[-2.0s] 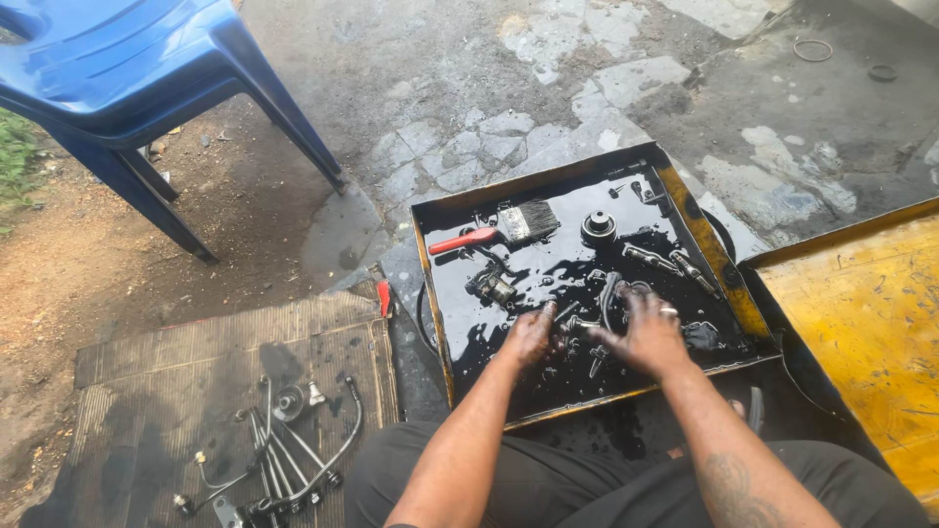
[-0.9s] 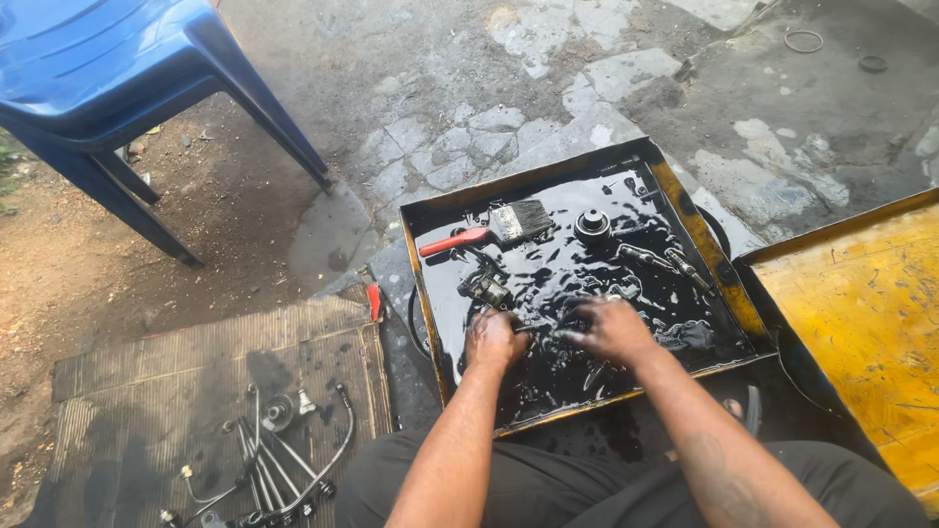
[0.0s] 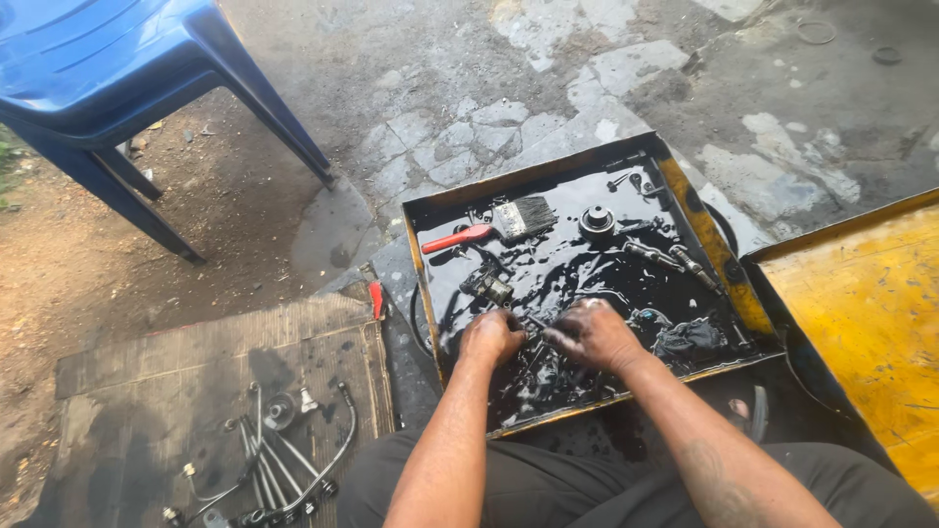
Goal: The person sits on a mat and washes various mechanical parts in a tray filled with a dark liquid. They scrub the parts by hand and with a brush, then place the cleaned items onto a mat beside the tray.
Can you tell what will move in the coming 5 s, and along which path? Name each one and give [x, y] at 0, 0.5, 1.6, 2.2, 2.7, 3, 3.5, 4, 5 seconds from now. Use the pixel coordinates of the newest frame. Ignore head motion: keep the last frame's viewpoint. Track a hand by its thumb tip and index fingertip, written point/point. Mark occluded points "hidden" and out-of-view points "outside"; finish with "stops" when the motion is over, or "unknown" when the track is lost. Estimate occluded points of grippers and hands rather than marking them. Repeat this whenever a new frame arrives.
bunch of metal fuel injectors: [671, 260] [633, 268] [613, 289] [574, 294] [561, 327] [557, 332] [532, 335] [531, 329] [562, 313]
dark oily rag: [690, 339] [690, 339] [690, 339] [690, 339] [690, 339] [690, 339] [663, 324] [536, 321] [588, 295]
left hand: [524, 337]/[516, 323] [530, 336]/[517, 321] [537, 320]/[526, 307] [565, 296]/[557, 297] [543, 292]/[566, 311] [566, 310]/[565, 309] [501, 295]/[536, 307] [518, 305]/[552, 301] [533, 294]/[563, 308]
right hand: [551, 329]/[561, 319] [633, 288]/[652, 260] [607, 314]/[607, 276] [582, 303]/[577, 288] [571, 304]/[566, 311] [591, 309]/[583, 299] [666, 330]/[669, 307] [541, 338]/[534, 305] [601, 276]/[582, 279]

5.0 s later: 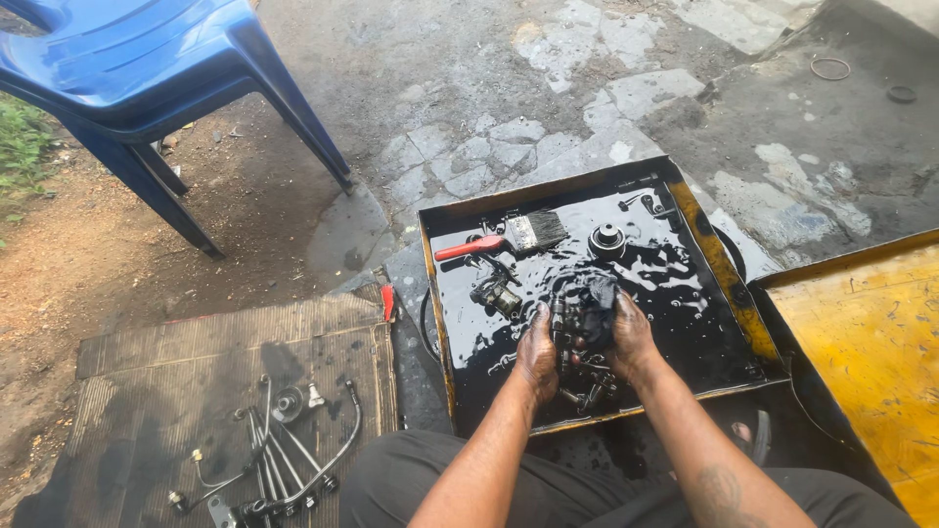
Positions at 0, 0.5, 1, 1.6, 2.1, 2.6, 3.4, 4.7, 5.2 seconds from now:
bunch of metal fuel injectors: [572, 323] [574, 320] [591, 322] [592, 323] [534, 316] [537, 316] [532, 311] [462, 266] [320, 388]
dark oily rag: [599, 305] [582, 298] [625, 305] [621, 301] [559, 314] [580, 313] [576, 315] [630, 320] [626, 334]
left hand: [544, 304]/[573, 320] [570, 313]/[584, 312] [594, 347]/[572, 302] [591, 336]/[588, 306] [526, 294]/[538, 293] [517, 292]/[542, 294] [515, 290]/[545, 289] [481, 273]/[460, 258] [336, 396]/[312, 379]
right hand: [612, 289]/[593, 292] [580, 298]/[587, 293] [628, 275]/[606, 281] [637, 279]/[608, 289] [547, 332]/[541, 315] [572, 327]/[570, 309] [565, 316]/[560, 313] [615, 324]/[624, 316] [612, 343]/[629, 326]

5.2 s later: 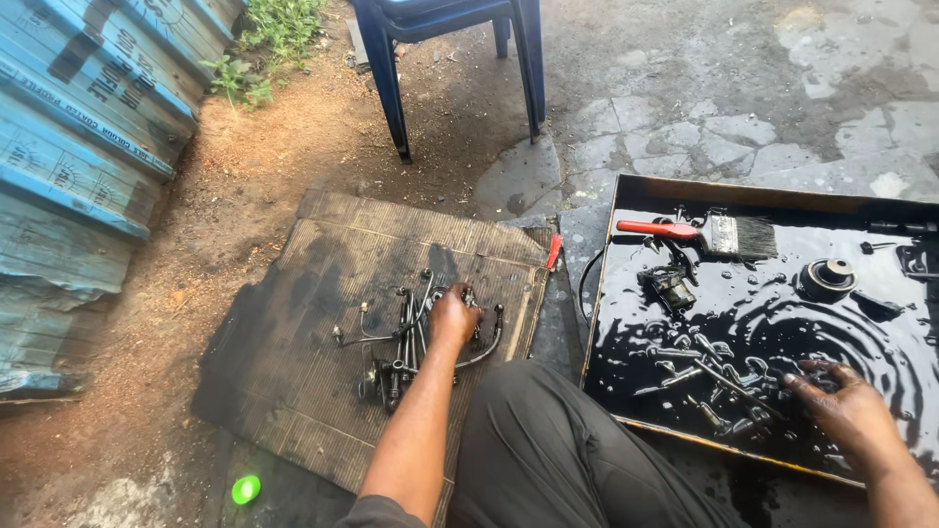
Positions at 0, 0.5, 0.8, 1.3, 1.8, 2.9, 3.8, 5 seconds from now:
bunch of metal fuel injectors: [467, 298] [493, 315] stops
dark oily rag: [816, 381] [874, 390] [936, 407] outside outside stops
thin curved hose: [738, 390] [738, 390] [738, 390] hidden hidden hidden [787, 366] [853, 346]
left hand: [478, 311]/[463, 287] [586, 309]/[572, 278] [759, 430]/[775, 347] [766, 443]/[801, 410] [786, 379]/[764, 321] [751, 405]/[769, 370] [768, 375]/[758, 361] [745, 343]/[744, 330]
right hand: [790, 383]/[816, 375] [840, 390]/[870, 380] [891, 415]/outside [822, 404]/[857, 390] [816, 380]/[857, 362] [780, 430]/[830, 406] [795, 390]/[806, 347] [908, 383]/[899, 362]

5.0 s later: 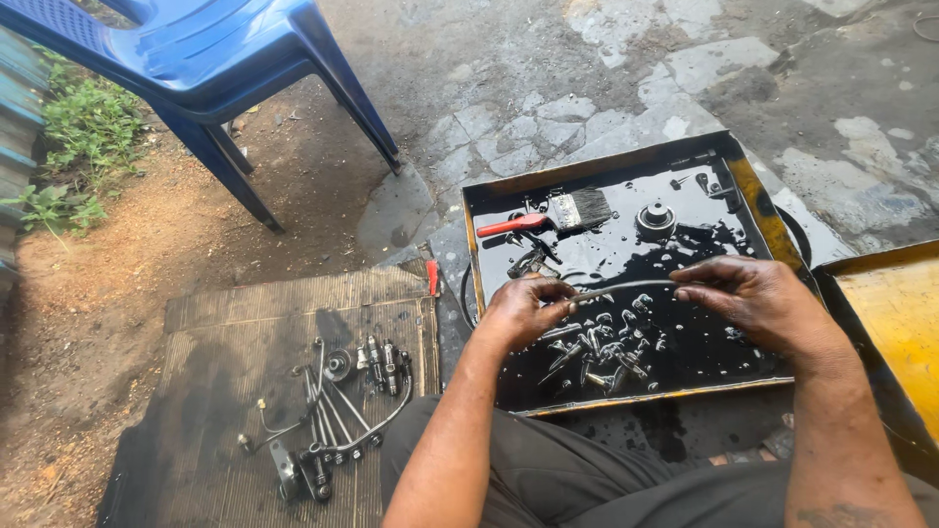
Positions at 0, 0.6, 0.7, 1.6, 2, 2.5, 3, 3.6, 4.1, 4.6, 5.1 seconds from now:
thin curved hose: [624, 286] [618, 283] [630, 279] [430, 260] [418, 285] [363, 325] stops
small bunch of long bolts: hidden hidden hidden hidden hidden hidden hidden [548, 337] [516, 307] [517, 309] [533, 302]
left hand: [572, 309]/[569, 297] [591, 334]/[619, 291] [614, 313]/[626, 288] [464, 283]/[464, 275] [424, 291]/[419, 294] [370, 321]/[371, 327] [510, 311]/[502, 293] [544, 374]/[539, 356] [521, 305]/[514, 311] [521, 320]/[522, 306] [529, 305]/[535, 301]
right hand: [680, 297]/[674, 280] [672, 283]/[669, 262] [671, 287]/[668, 266] [665, 295]/[666, 271] [662, 298]/[662, 274] [659, 321]/[663, 298] [634, 362]/[665, 317] [602, 380]/[620, 329] [546, 393]/[525, 341] [570, 373]/[567, 341] [591, 400]/[559, 345]

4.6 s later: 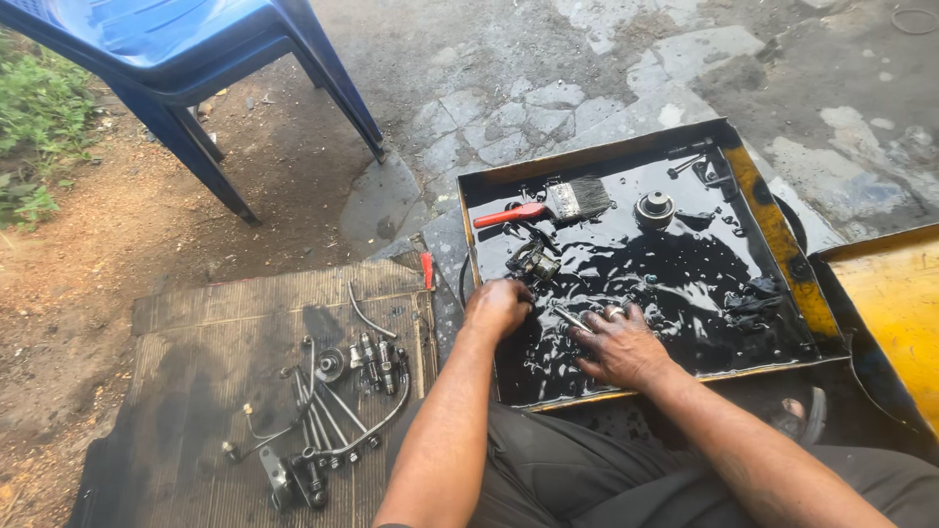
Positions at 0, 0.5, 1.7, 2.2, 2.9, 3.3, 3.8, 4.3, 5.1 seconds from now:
small bunch of long bolts: [524, 299] [536, 292] [334, 414] [353, 410] stops
handful of assorted bolts and fittings: hidden hidden hidden [598, 329] [602, 300] [583, 317] [586, 319] [592, 316] [571, 316]
left hand: [528, 310]/[528, 296] [534, 295]/[539, 291] [322, 429]/[333, 418] [526, 309]/[530, 297] [557, 280]/[594, 289] [563, 281]/[599, 278] [563, 286]/[595, 270] [560, 287]/[596, 271] [540, 286]/[574, 272]
right hand: [579, 364]/[575, 331] [602, 390]/[568, 335] [619, 377]/[600, 321] [608, 355]/[594, 317] [591, 303]/[596, 289] [586, 319]/[587, 290] [610, 315]/[598, 259] [640, 333]/[656, 266] [633, 364]/[620, 317]

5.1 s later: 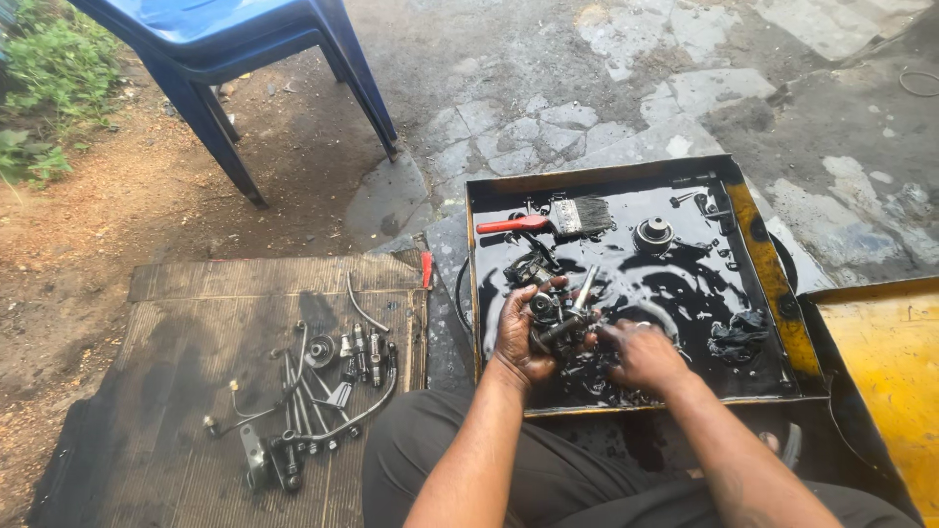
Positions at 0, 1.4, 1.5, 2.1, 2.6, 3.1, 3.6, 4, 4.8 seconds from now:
handful of assorted bolts and fittings: [558, 318] [563, 317] [565, 315] [567, 321] [563, 315] [485, 284] [358, 319] [381, 321] [388, 329]
handful of small nuts and bolts: [605, 367] [620, 358] [632, 344] [639, 335] [653, 328] [634, 329] [633, 333] [627, 334] [622, 339]
left hand: [531, 286]/[565, 276] [550, 286]/[566, 285] [550, 286]/[568, 283] [558, 288]/[573, 288] [556, 285]/[567, 285] [469, 253]/[488, 243] [362, 290]/[363, 290] [392, 314]/[381, 303] [384, 275]/[375, 277]
right hand: [611, 374]/[603, 327] [615, 374]/[618, 355] [612, 358]/[620, 346] [629, 324]/[636, 314] [647, 312]/[660, 307] [629, 308]/[640, 304] [627, 318]/[637, 312] [623, 320]/[632, 317] [616, 327]/[623, 320]

